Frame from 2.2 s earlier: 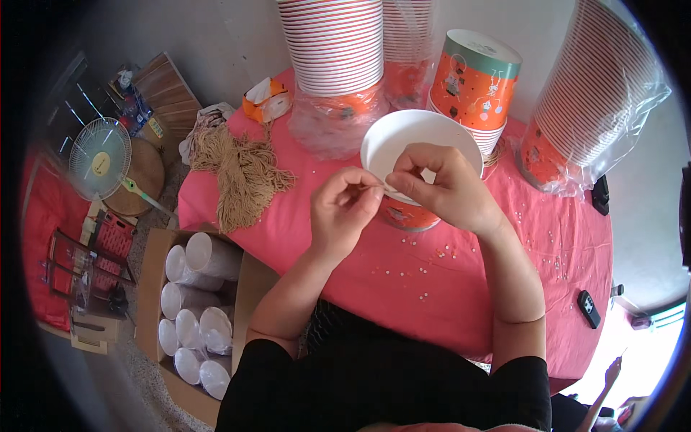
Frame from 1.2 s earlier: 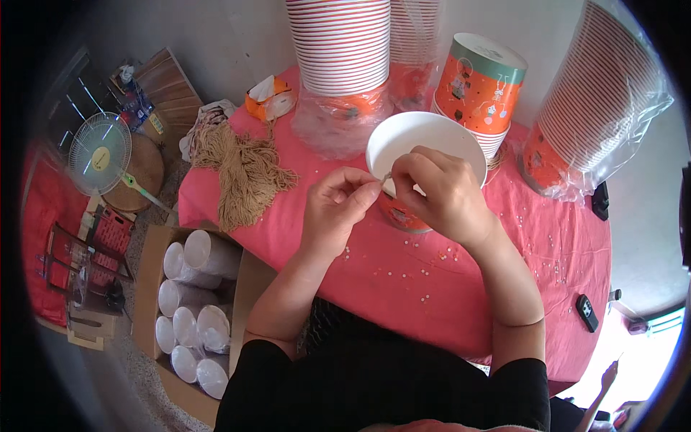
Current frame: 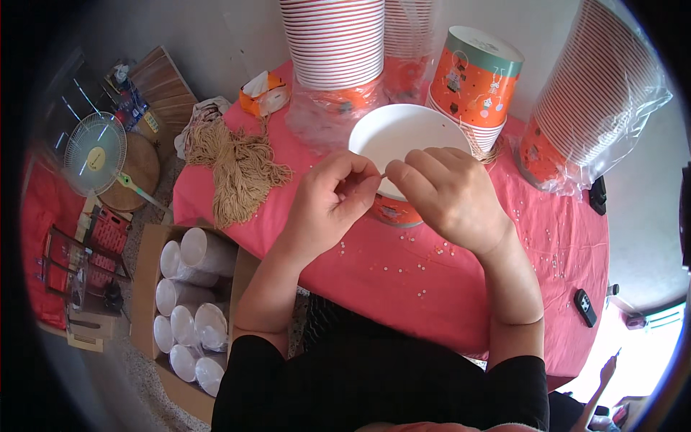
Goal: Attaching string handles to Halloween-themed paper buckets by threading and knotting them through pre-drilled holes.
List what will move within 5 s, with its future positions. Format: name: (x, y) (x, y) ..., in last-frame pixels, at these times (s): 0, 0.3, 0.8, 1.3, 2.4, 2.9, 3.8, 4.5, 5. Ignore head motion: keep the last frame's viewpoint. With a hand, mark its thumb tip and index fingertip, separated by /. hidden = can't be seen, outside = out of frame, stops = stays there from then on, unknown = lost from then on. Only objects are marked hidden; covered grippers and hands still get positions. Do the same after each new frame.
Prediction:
orange Halloween paper bucket: (408, 163) (405, 164) (411, 164) (400, 157) (397, 162) (402, 161) (432, 147) (434, 149) (439, 151)
tan twine string: (383, 175) (397, 165) (415, 151) (431, 128) (411, 152) (392, 154) (419, 139) (428, 142) (436, 143)
left hand: (376, 181)/(371, 174) (367, 184)/(366, 174) (363, 198)/(364, 183) (337, 138)/(333, 127) (361, 184)/(366, 182) (394, 185)/(396, 186) (385, 222)/(399, 216) (383, 231)/(398, 228) (384, 234)/(400, 232)
right hand: (406, 188)/(403, 172) (435, 173)/(432, 148) (469, 125)/(468, 116) (503, 150)/(495, 140) (454, 127)/(447, 109) (414, 183)/(406, 177) (428, 215)/(435, 209) (427, 226)/(439, 223) (428, 228)/(441, 226)

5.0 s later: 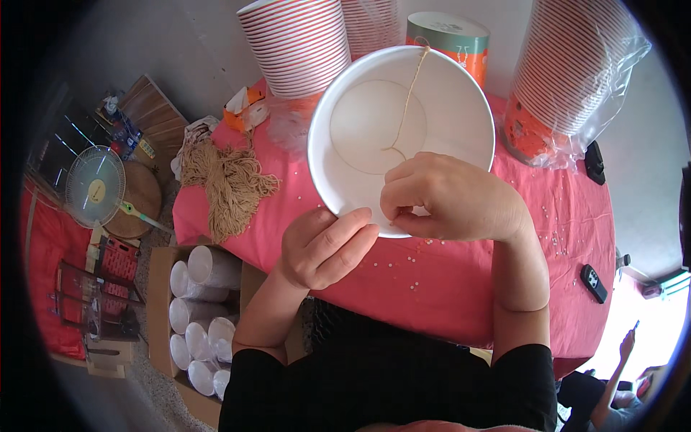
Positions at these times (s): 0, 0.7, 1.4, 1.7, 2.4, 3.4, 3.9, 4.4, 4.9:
orange Halloween paper bucket: (401, 140) (401, 143) (402, 146) (403, 148) (405, 157) (394, 157) stops
tan twine string: (397, 133) (398, 136) (401, 140) (398, 145) (408, 131) (358, 183) (355, 189) (371, 175) (373, 169)
left hand: (360, 230)/(372, 226) (360, 233)/(372, 229) (361, 229)/(371, 224) (364, 206)/(369, 199) (385, 200)/(378, 194) (330, 189)/(331, 159) (337, 181)/(338, 163) (349, 173)/(349, 168) (357, 175)/(359, 172)
right hand: (402, 220)/(414, 216) (403, 223)/(407, 221) (398, 220)/(404, 219) (399, 211)/(393, 210) (398, 187)/(389, 188) (369, 188)/(361, 183) (366, 197)/(366, 192) (390, 175)/(377, 162) (385, 146)/(380, 137)

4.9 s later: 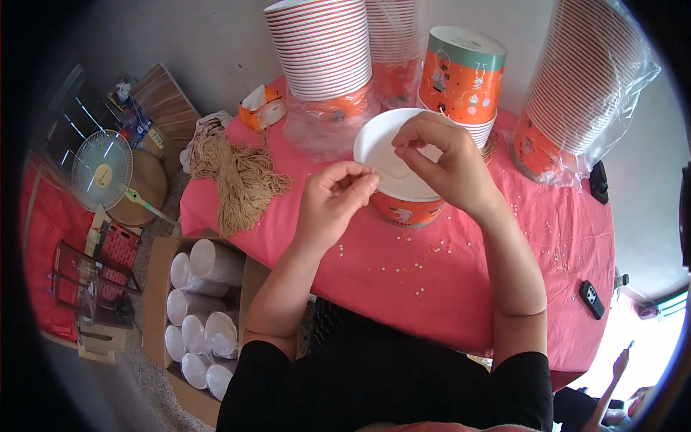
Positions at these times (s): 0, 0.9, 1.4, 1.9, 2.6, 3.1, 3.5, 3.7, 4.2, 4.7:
tan twine string: (391, 175) (386, 176) (382, 184) (384, 191) (373, 182) (374, 181) (375, 174) (380, 171) stops
left hand: (375, 180)/(376, 177) (373, 189)/(378, 183) (377, 190)/(378, 181) (375, 188)/(373, 185) (356, 180)/(359, 179) (359, 180)/(365, 173) (362, 181)/(367, 175) (361, 183)/(364, 178) (370, 189)/(373, 181) (377, 174)/(374, 167)
right hand: (403, 153)/(400, 145) (404, 173)/(403, 165) (390, 179)/(390, 175) (386, 182)/(388, 183) (379, 190)/(375, 176) (384, 183)/(379, 171) (391, 177)/(390, 168) (399, 172)/(398, 161) (404, 165)/(404, 156) (399, 177)/(398, 168)

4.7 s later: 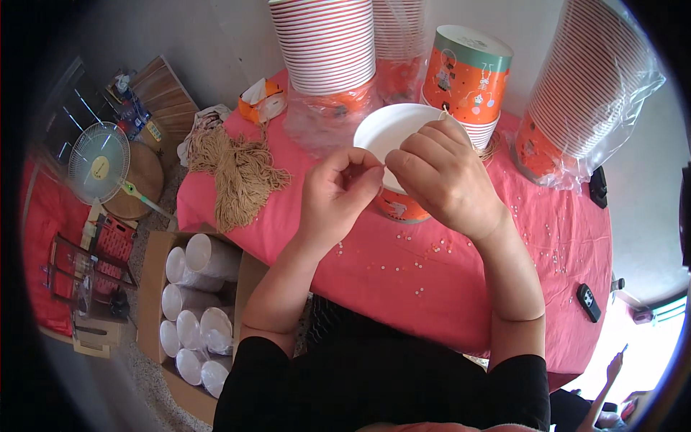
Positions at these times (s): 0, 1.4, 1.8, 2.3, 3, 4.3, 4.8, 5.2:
orange Halloween paper bucket: (410, 162) (402, 164) (397, 163) (456, 29) (474, 52) (453, 71) stops
tan twine string: (384, 166) (399, 135) (391, 120) (421, 107) (476, 87) (457, 121) hidden hidden
left hand: (381, 172)/(378, 164) (339, 162)/(332, 154) (331, 139)/(343, 144) (352, 155)/(354, 156) (360, 164)/(363, 162) (368, 173)/(370, 170) (374, 172)/(374, 168) (375, 172)/(377, 169)
right hand: (404, 176)/(403, 166) (463, 138)/(466, 137) (422, 188)/(417, 153) outside (514, 23)/(515, 36) outside outside outside

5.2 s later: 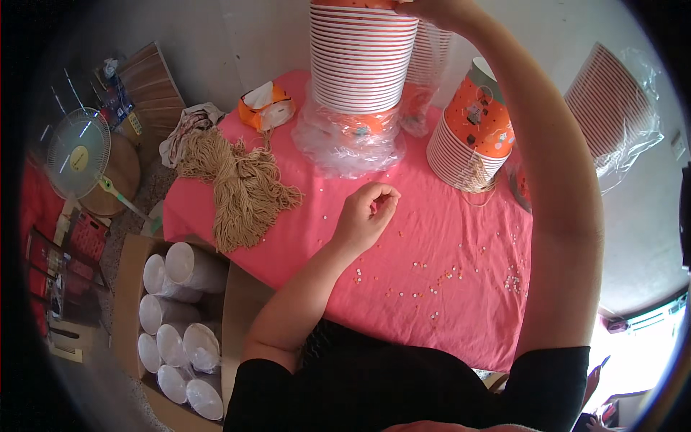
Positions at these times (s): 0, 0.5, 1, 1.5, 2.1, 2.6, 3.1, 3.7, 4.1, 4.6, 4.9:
orange Halloween paper bucket: (362, 3) outside (451, 131) (440, 204) (438, 209) (439, 214) (440, 213) (440, 215) (440, 213) stops
tan twine string: hidden hidden hidden hidden hidden hidden (274, 177) (326, 253) (325, 250) (329, 252) (331, 252)
left hand: (394, 200)/(396, 196) (383, 190)/(382, 182) (369, 181)/(358, 159) (328, 186)/(330, 178) (305, 194)/(302, 191) (292, 189)/(291, 184) (308, 187)/(305, 183) (406, 293)/(404, 291) (399, 251)/(397, 249) (404, 247)/(403, 246) (410, 245)/(408, 245)
right hand: (396, 6)/outside outside (479, 190)/(505, 174) (440, 231)/(454, 218) (427, 256)/(434, 237) (430, 254)/(434, 234) (432, 252)/(438, 233) (444, 239)/(447, 229) (432, 235)/(431, 231) (434, 236)/(428, 236) (429, 240)/(422, 238)

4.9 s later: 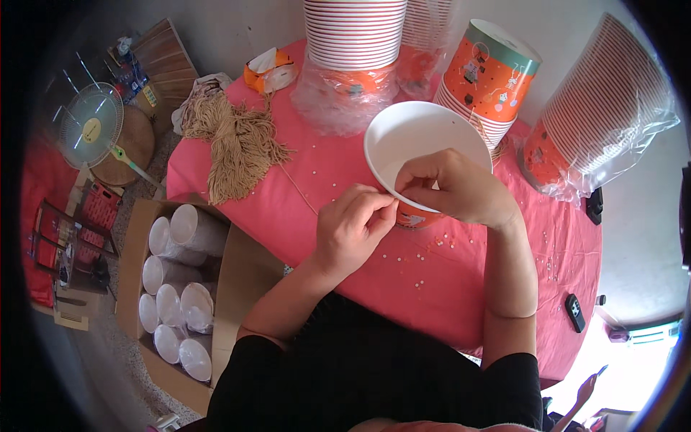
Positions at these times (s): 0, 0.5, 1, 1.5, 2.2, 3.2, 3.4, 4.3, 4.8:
tan twine string: (306, 200) (424, 172) (431, 199) (411, 202) (401, 191) (387, 180) (391, 178) (420, 191) (392, 196)
left hand: (392, 200)/(387, 198) (363, 207)/(363, 192) (341, 229)/(357, 222) (363, 212)/(366, 203) (366, 179)/(370, 178) (349, 176)/(355, 175) (363, 177)/(364, 166) (406, 197)/(406, 188) (376, 173)/(382, 174)
right hand: (411, 195)/(404, 192) (524, 104)/(514, 104) (655, 194)/(653, 181) (451, 211)/(456, 200) (428, 173)/(427, 169) (410, 187)/(412, 180) (422, 184)/(420, 175) (419, 169)/(406, 160) (417, 181)/(418, 166)

